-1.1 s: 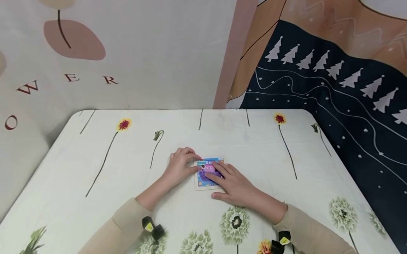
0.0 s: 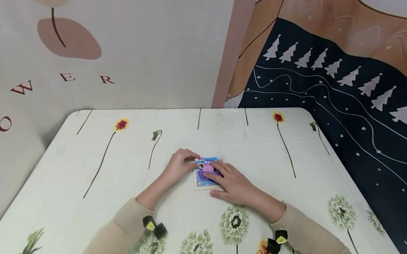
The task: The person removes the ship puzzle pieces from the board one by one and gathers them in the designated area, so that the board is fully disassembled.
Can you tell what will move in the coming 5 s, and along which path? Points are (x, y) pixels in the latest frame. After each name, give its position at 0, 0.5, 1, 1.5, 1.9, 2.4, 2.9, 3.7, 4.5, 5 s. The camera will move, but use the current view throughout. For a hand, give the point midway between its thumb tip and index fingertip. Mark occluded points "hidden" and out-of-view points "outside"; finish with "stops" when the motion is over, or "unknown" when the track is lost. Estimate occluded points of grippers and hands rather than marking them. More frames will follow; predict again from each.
striped puzzle piece with small figure: (200, 163) (198, 162) (182, 157) (163, 159) (149, 159) (136, 160) (130, 162) stops
left hand: (194, 162) (191, 160) (175, 156) (155, 157) (141, 156) (127, 156) (121, 159) (122, 160) (122, 160) (133, 154)

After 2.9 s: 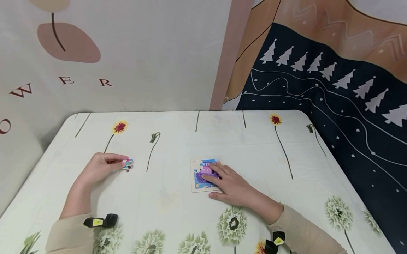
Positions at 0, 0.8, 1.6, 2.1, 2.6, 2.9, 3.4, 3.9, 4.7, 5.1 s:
left hand: (120, 161) (121, 163) (121, 162) (132, 156) (159, 155) (172, 154) (186, 157) (194, 163) (199, 164) (199, 164)

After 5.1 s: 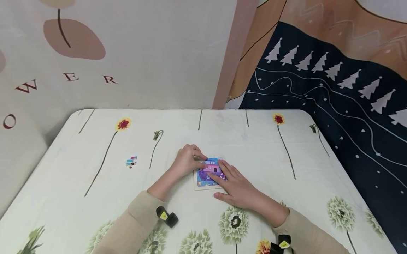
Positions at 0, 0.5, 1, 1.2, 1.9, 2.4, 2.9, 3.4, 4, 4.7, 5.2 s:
puzzle piece with cabin windows: (211, 162) (211, 162) (211, 162) (211, 162) (211, 162) (210, 161) (210, 162) (208, 160) (186, 162) (157, 158) (150, 159)
left hand: (201, 163) (202, 162) (202, 162) (202, 163) (203, 163) (203, 163) (202, 160) (200, 158) (176, 161) (147, 156) (141, 157)

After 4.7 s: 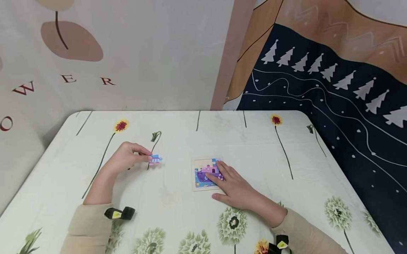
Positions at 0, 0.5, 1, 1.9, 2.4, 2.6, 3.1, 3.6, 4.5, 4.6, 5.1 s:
puzzle piece with cabin windows: (155, 159) (148, 160) stops
left hand: (145, 158) (139, 158) (137, 159) (138, 160) (139, 155) (147, 152) (174, 152) (198, 159) (208, 167) stops

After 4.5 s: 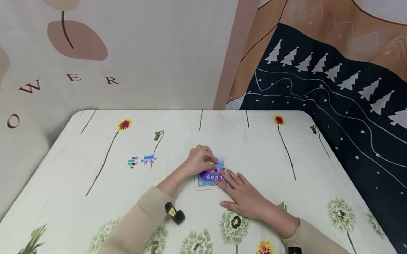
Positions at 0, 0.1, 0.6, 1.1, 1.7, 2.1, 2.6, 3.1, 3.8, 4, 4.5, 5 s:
light blue corner puzzle piece: (220, 163) (220, 163) (220, 163) (220, 162) (219, 162) (216, 158) (204, 159) (186, 156) (166, 157) stops
left hand: (211, 166) (211, 166) (213, 164) (214, 160) (213, 157) (209, 154) (198, 154) (180, 151) (160, 152) stops

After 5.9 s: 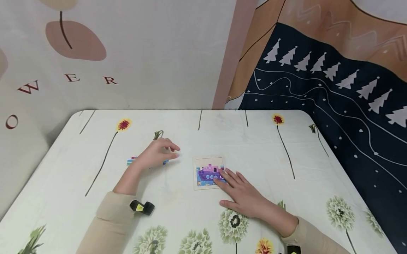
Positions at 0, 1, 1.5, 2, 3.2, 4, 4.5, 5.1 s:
puzzle piece with purple bow: (202, 171) (202, 171) (202, 171) (202, 171) (186, 169) (151, 173) (127, 171) (128, 175)
left hand: (173, 153) (194, 170) (194, 172) (194, 171) (176, 168) (141, 173) (116, 171) (117, 171)

